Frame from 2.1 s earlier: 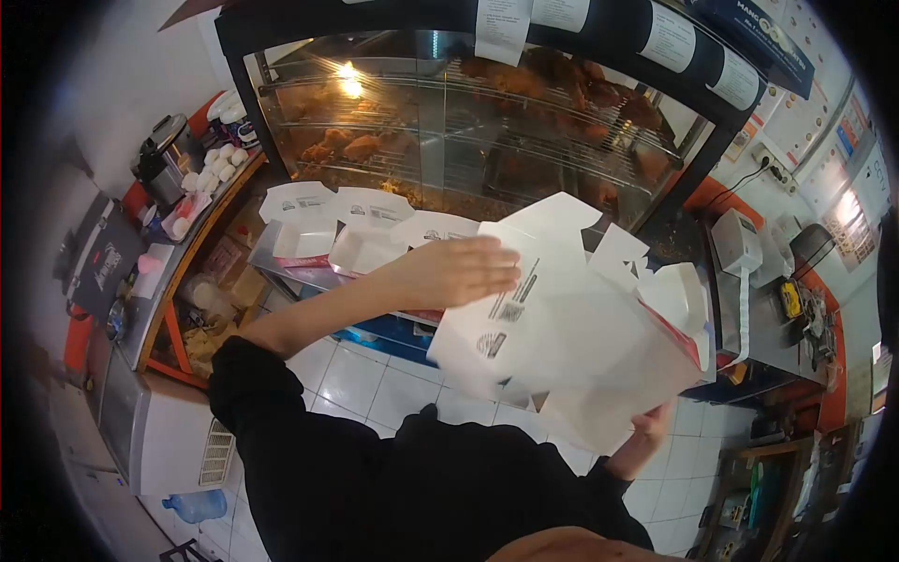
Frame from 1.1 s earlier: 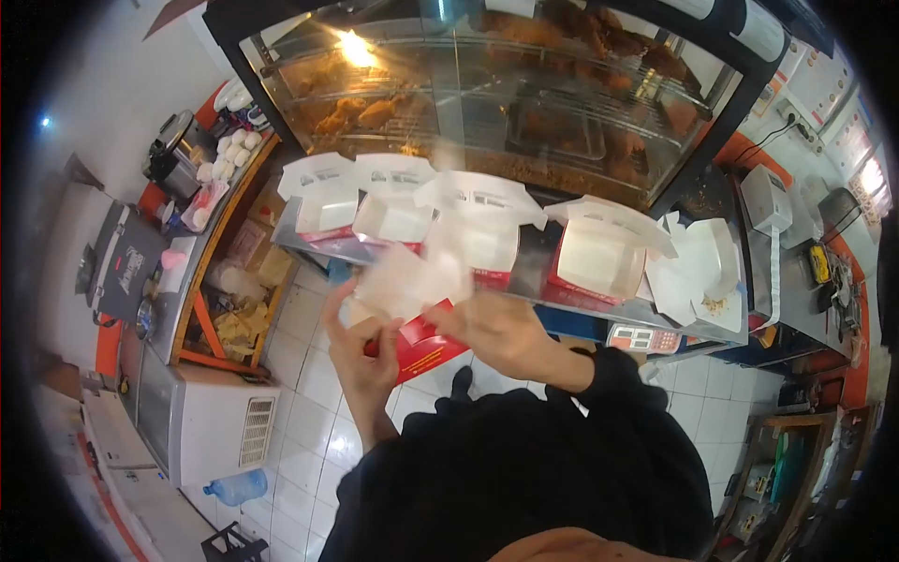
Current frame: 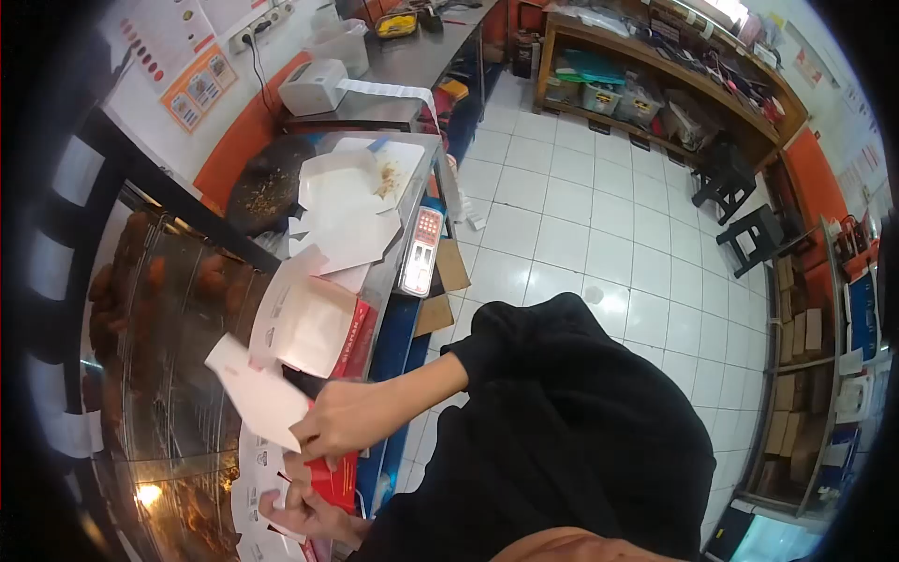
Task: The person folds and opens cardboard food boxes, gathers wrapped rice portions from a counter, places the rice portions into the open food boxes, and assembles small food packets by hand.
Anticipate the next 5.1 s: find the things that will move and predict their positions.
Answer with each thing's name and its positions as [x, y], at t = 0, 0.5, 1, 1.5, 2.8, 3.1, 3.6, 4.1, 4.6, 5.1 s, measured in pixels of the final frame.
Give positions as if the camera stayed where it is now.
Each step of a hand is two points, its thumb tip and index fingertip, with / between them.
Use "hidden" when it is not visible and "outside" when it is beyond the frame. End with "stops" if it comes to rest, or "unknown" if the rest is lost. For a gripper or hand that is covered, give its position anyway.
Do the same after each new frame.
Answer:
large red and white food box: [302, 443] [299, 449] [285, 492] outside [272, 454] [279, 446] [294, 402] [300, 419] [298, 420] [325, 343]
large red and white food box: [263, 471] [263, 471] [263, 471] [263, 471] [281, 455] [284, 450] [306, 402] [327, 376] [330, 371] [322, 276]
red and white food box: [312, 323] [312, 323] [312, 323] [312, 323] [307, 331] [292, 348] [432, 204] [532, 97] [475, 46] [445, 15]
red and white food box: [326, 330] [326, 330] [326, 330] [326, 330] [321, 334] [311, 357] [436, 230] [526, 122] [473, 69] [446, 32]
left hand: [297, 490]/[271, 491] [284, 483]/[269, 476] [293, 532]/[277, 518] outside/[328, 557] [291, 478]/[297, 481] [292, 479]/[298, 483] [297, 436]/[295, 439] [301, 454]/[311, 458] [314, 433]/[317, 455] [355, 330]/[374, 363]
right hand: [337, 471]/[320, 458] [347, 467]/[285, 437] [372, 508]/[325, 515] [368, 548]/[334, 557] [319, 377]/[312, 360] [314, 378]/[303, 356] [444, 242]/[451, 219] [534, 123]/[539, 111] [482, 65]/[484, 57] [449, 32]/[452, 26]

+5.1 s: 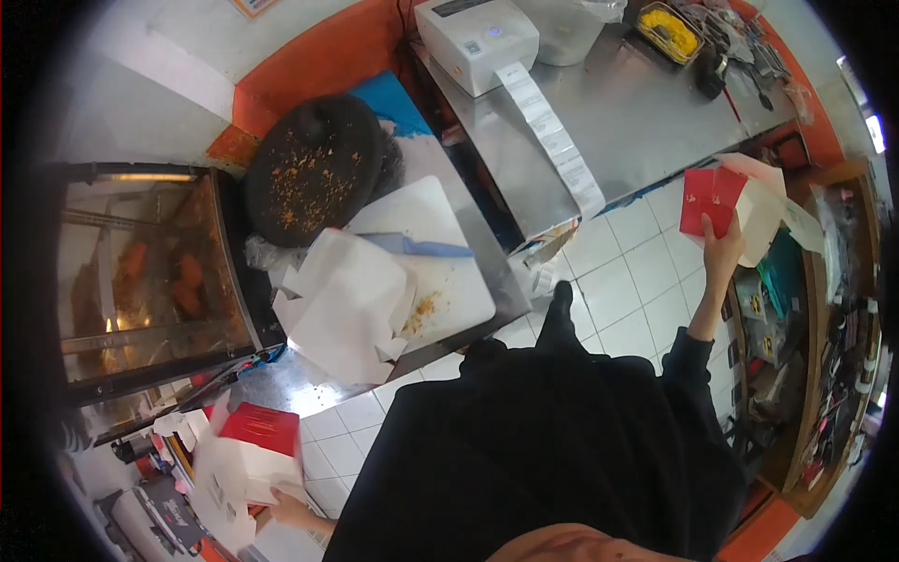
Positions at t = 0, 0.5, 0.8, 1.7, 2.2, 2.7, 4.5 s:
large red and white food box: [250, 464] [573, 86] [550, 51] [614, 121] [612, 99] stops
large red and white food box: [263, 436] [598, 86] [585, 49] stops
red and white food box: [733, 204] [654, 41] [686, 23] [674, 85] stops
red and white food box: [705, 201] [656, 48] [641, 31] stops
red and white food box: [181, 434] [181, 434] [181, 434] [181, 434] [181, 434] [181, 434] [406, 481]
red and white food box: [198, 428] [198, 428] [198, 428] [198, 428] [198, 428] [198, 428] [590, 512]
left hand: [273, 473]/[277, 488] [563, 95]/[549, 108] [570, 66]/[558, 77] [622, 162]/[602, 159] [457, 468]/[449, 452] [348, 516]/[348, 507] [377, 464]/[375, 444]
right hand: [706, 211]/[722, 202] [642, 52]/[642, 46] [686, 30]/[684, 26] [690, 133]/[688, 125] [567, 248]/[570, 239] [317, 421]/[318, 413] [566, 510]/[563, 499]

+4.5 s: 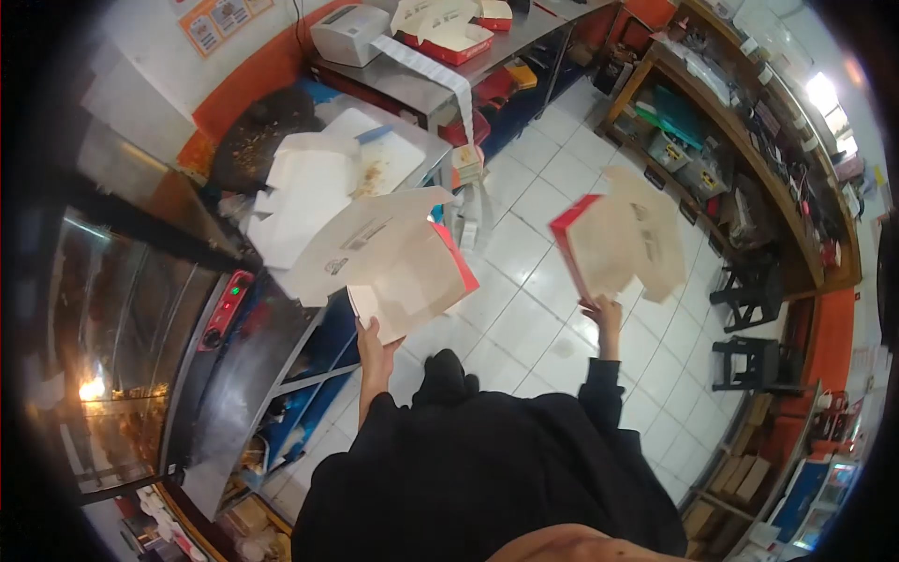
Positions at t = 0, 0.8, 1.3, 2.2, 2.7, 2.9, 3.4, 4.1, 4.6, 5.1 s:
red and white food box: [400, 274] [496, 26] [486, 13] [517, 33] hidden hidden hidden hidden hidden hidden
red and white food box: [611, 246] [606, 53] [505, 24] [550, 18] hidden hidden hidden hidden hidden hidden
white wrapped rice portion: hidden hidden hidden hidden hidden hidden hidden outside [190, 553] [173, 561]
left hand: [374, 316]/[366, 306] [472, 65]/[465, 71] [469, 58]/[459, 63] [567, 163]/[553, 172] [545, 421]/[541, 419] [589, 412]/[588, 409] [453, 537]/[454, 532] outside [192, 545]/[198, 555] [174, 560]/[183, 557]
right hand: [600, 293]/[591, 295] [630, 67]/[633, 59] [522, 23]/[516, 19] [509, 62]/[498, 54] [382, 219]/[369, 211] [321, 441]/[312, 442] outside [179, 545]/[176, 539] [168, 530]/[154, 518] [153, 534]/[145, 524]

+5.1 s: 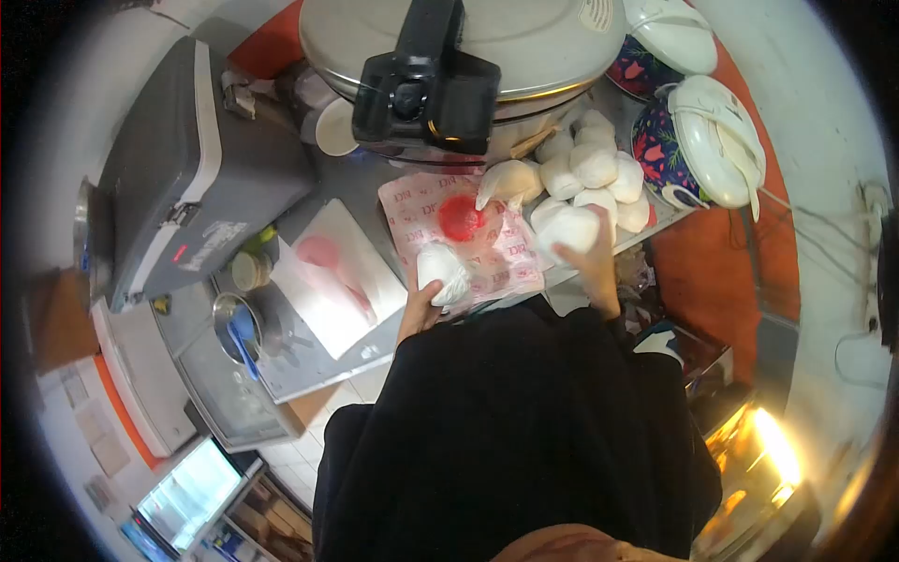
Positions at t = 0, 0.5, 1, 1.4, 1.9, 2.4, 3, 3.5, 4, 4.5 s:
white wrapped rice portion: [442, 271] [478, 286] [395, 316] [391, 306] [413, 303] [448, 321] [434, 309] [447, 314] stops
white wrapped rice portion: [569, 230] [517, 274] [446, 302] [443, 294] [465, 306] [494, 321] [480, 306] [489, 315] stops
white wrapped rice portion: [510, 183] [510, 183] [502, 179] [542, 196] [452, 320] [485, 352] [478, 336] hidden hidden hidden
white wrapped rice portion: [594, 164] [594, 164] [594, 164] [594, 164] [594, 164] [594, 164] [588, 192] [480, 377] stops
white wrapped rice portion: hidden hidden hidden hidden hidden hidden hidden [550, 196] [557, 175] [549, 221]
left hand: [447, 278]/[438, 253] [435, 299]/[466, 252] [374, 314]/[408, 275] [366, 307]/[403, 281] [420, 302]/[439, 267] [417, 307]/[471, 281] [420, 303]/[476, 272] [431, 308]/[495, 282] [425, 332]/[486, 292] [427, 325]/[485, 288]
right hand: [554, 244]/[584, 206] [516, 297]/[523, 227] [463, 185]/[528, 160] [554, 206]/[541, 185] [450, 354]/[448, 321] [583, 298]/[561, 282] [569, 230]/[584, 163] [560, 419]/[481, 375] [550, 192]/[558, 155] [553, 237]/[538, 197]

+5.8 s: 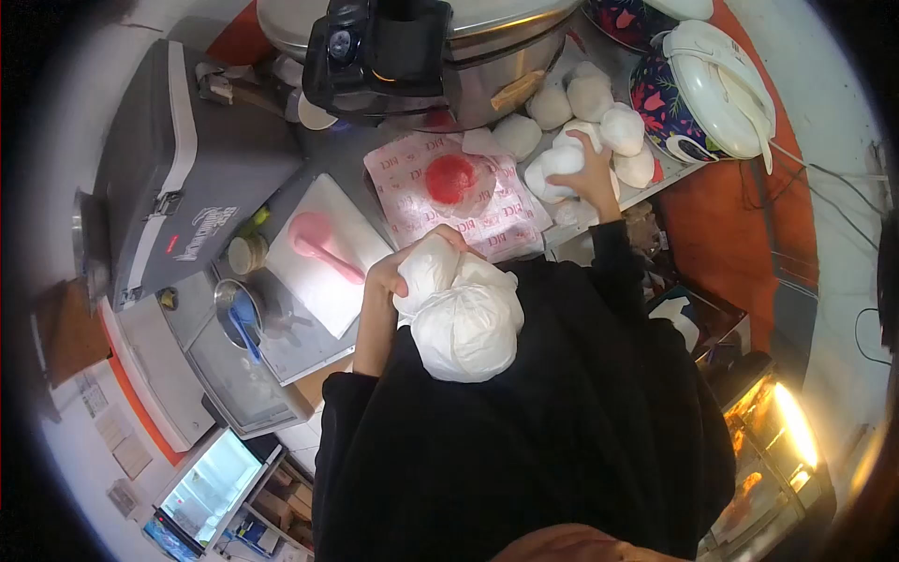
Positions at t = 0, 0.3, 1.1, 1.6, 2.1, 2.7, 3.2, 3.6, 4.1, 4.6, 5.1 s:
white wrapped rice portion: hidden hidden hidden [531, 561] outside outside outside outside outside outside outside
white wrapped rice portion: hidden hidden hidden outside outside outside outside outside outside outside [680, 548]
white wrapped rice portion: [565, 163] [601, 190] [492, 527] [495, 558] outside outside outside outside outside stops
white wrapped rice portion: [577, 139] [582, 153] [485, 537] [482, 561] outside outside outside [661, 551] stops
right hand: [553, 177]/[578, 130] [596, 197]/[602, 167] [513, 524]/[513, 511] [510, 561]/[507, 541] outside outside outside outside/[666, 559] outside/[672, 560] outside [675, 548]/[682, 544]

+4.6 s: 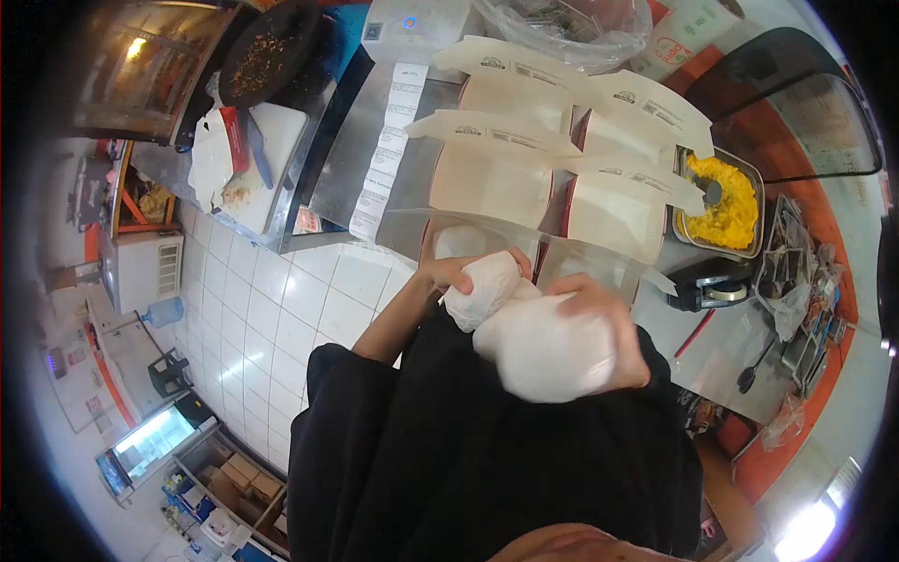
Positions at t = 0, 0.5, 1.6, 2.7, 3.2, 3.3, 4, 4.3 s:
white wrapped rice portion: [482, 288] [480, 264] [407, 282] [394, 124] [466, 82] [488, 94] hidden hidden
white wrapped rice portion: [523, 292] [534, 273] hidden [454, 106] [663, 136] [634, 141] hidden hidden
white wrapped rice portion: [492, 337] [516, 316] [461, 267] hidden [476, 182] [476, 182] [476, 182] hidden
white wrapped rice portion: [555, 347] [590, 209] [589, 206] [589, 206] [589, 206] [589, 206] [589, 206] hidden
left hand: [466, 293]/[525, 274] [461, 268]/[519, 251] [385, 282]/[424, 246] [359, 109]/[417, 90] [490, 56]/[491, 70] [508, 67]/[511, 82] [296, 75]/[309, 53] [279, 386]/[297, 392]
right hand: [548, 379]/[554, 315] [604, 240]/[600, 204] [469, 298]/[457, 239] [493, 111]/[486, 77] [667, 134]/[656, 114] [636, 141]/[626, 120] [692, 114]/[679, 80] [477, 376]/[461, 326]

